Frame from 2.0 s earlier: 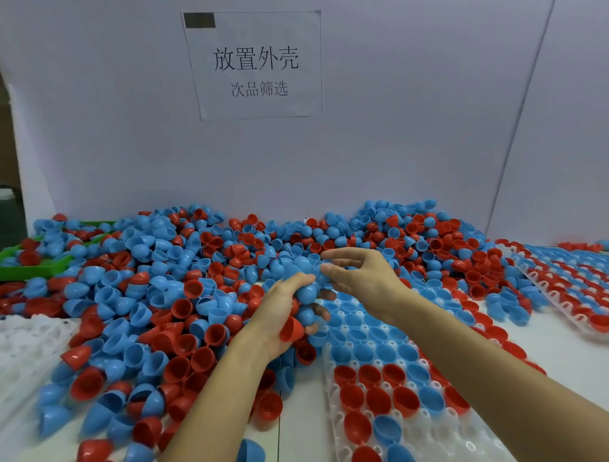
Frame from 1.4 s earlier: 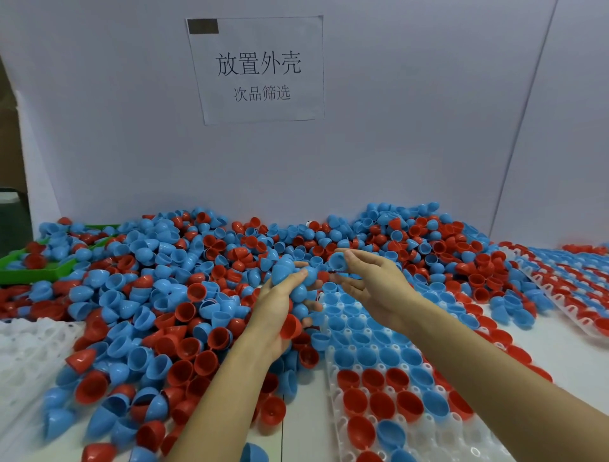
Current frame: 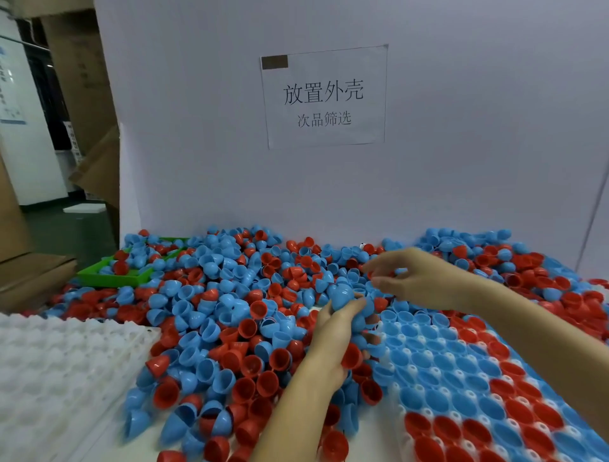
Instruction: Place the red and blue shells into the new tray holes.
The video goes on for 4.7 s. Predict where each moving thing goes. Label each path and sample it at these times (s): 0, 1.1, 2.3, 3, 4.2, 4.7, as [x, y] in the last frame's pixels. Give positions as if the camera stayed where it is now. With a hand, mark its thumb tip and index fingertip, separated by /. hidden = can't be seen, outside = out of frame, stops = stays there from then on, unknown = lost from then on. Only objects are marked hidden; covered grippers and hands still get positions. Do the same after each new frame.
left hand: [367, 298]/[367, 298] [385, 303]/[376, 283] [368, 292]/[351, 289] [372, 298]/[354, 288] stops
right hand: [369, 277]/[357, 266] [378, 284]/[371, 293] [379, 303]/[375, 297] [378, 297]/[380, 283] [391, 310]/[375, 301] [403, 296]/[394, 306]

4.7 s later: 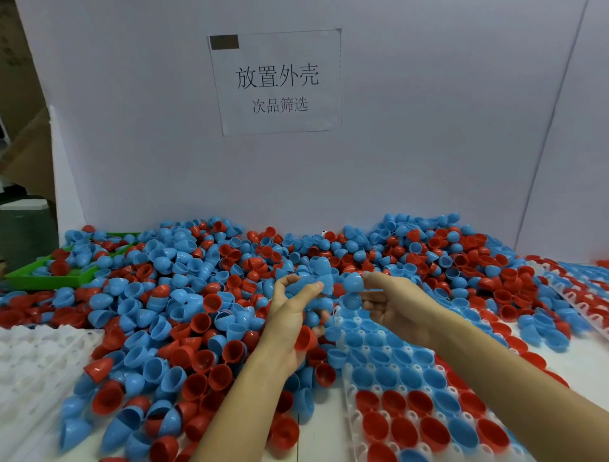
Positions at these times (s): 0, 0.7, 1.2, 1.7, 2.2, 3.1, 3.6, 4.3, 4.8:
handful of blue and red shells: [310, 303] [311, 304] [313, 306] [315, 304] [326, 312] [317, 314] [317, 316] [316, 319] [321, 320]
blue hinged shell: [353, 291] [405, 352] outside outside outside stops
blue hinged shell: hidden hidden hidden hidden hidden [421, 322] outside outside outside
left hand: [324, 284]/[307, 276] [325, 283]/[307, 279] [325, 284]/[307, 279] [326, 285]/[309, 280] [349, 297]/[329, 282] [334, 293]/[321, 283] [334, 293]/[322, 283] [329, 288]/[322, 286] [333, 280]/[342, 291]
right hand: [356, 280]/[348, 290] [400, 347]/[397, 319] outside/[452, 451] outside/[418, 451] [370, 294]/[364, 279] [415, 329]/[406, 319] outside/[465, 448] outside/[455, 455] [362, 310]/[351, 291]

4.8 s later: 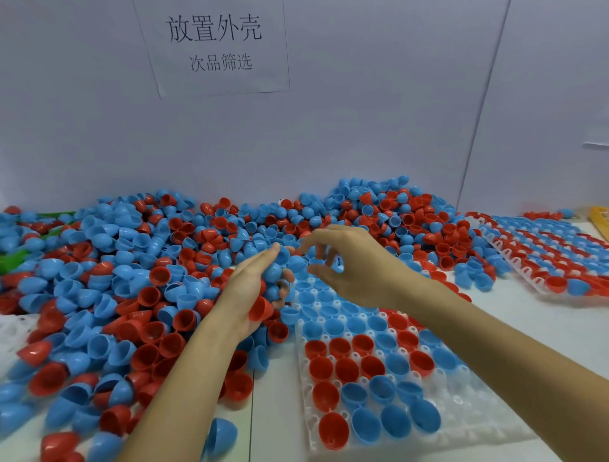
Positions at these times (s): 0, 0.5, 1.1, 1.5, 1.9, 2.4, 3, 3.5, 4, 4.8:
handful of blue and red shells: [272, 282] [271, 283] [272, 292] [275, 300] [275, 299] [269, 292] [270, 291] [275, 298] [271, 287] hidden
blue hinged shell: hidden [296, 255] [298, 252] [322, 257] [445, 354] [441, 404] [443, 403] stops
blue hinged shell: hidden hidden hidden hidden hidden hidden hidden hidden [284, 265] [413, 290]
left hand: [281, 243]/[292, 253] [285, 249]/[288, 263] [297, 262]/[302, 240] [308, 269]/[312, 241] [302, 261]/[308, 250] [284, 262]/[293, 257] [283, 267]/[295, 259] [290, 271]/[296, 268] [280, 244]/[295, 243] [272, 248]/[284, 258]
right hand: [309, 267]/[297, 251] [309, 255]/[297, 247] [303, 250]/[303, 258] [330, 261]/[330, 270] [439, 355]/[441, 352] [428, 401]/[420, 384] [433, 396]/[417, 377] [342, 287]/[333, 284] [287, 274]/[284, 260] [411, 292]/[409, 290]

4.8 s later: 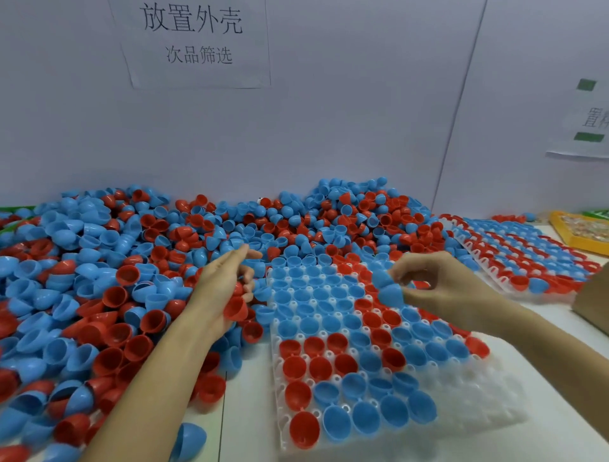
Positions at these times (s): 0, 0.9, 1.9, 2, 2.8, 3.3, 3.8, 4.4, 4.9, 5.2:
blue hinged shell: [387, 289] [440, 395] [438, 390] stops
red hinged shell: [235, 304] [268, 285] [301, 285] [333, 290] [461, 391] [461, 385] stops
blue hinged shell: hidden hidden hidden hidden hidden hidden hidden hidden [350, 228] [386, 222]
blue hinged shell: hidden hidden hidden hidden hidden hidden hidden hidden [335, 213] [363, 204]
left hand: [248, 247]/[261, 256] [267, 273]/[274, 262] [282, 263]/[287, 252] [281, 260]/[285, 254] [252, 253]/[264, 254] [265, 254]/[276, 246] [342, 222]/[330, 218] [324, 215]/[319, 214] [335, 226]/[341, 222] [367, 214]/[376, 211]
right hand: [386, 291]/[383, 289] [429, 389]/[407, 374] [300, 286]/[291, 281] [331, 288]/[321, 282] [455, 390]/[439, 376] [459, 361]/[445, 347] [415, 255]/[406, 248] [446, 249]/[435, 245] [438, 252]/[427, 248] [427, 248]/[424, 245]

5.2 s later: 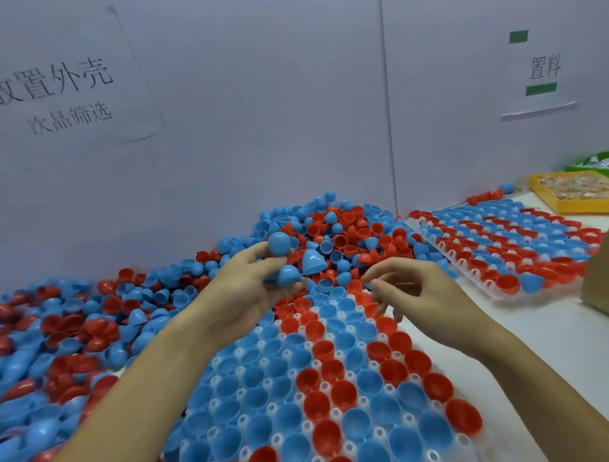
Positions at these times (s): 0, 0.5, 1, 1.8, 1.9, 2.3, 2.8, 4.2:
blue hinged shell: [303, 267] [328, 298] [349, 313] [419, 361] [463, 420] outside stops
blue hinged shell: [278, 246] [305, 285] [302, 294] [297, 312] [296, 318] [284, 319] [325, 337] outside
left hand: [286, 257]/[297, 249] [318, 279]/[324, 285] [332, 308]/[362, 299] [295, 306]/[317, 299] [294, 317]/[313, 320] [298, 327]/[303, 329] [324, 351]/[326, 315] [189, 369]/[190, 357]
right hand: [369, 282]/[361, 282] [349, 287]/[325, 288] [344, 315]/[328, 318] [411, 368]/[404, 367] [465, 407]/[447, 414] outside [398, 371]/[386, 381] outside/[475, 447]

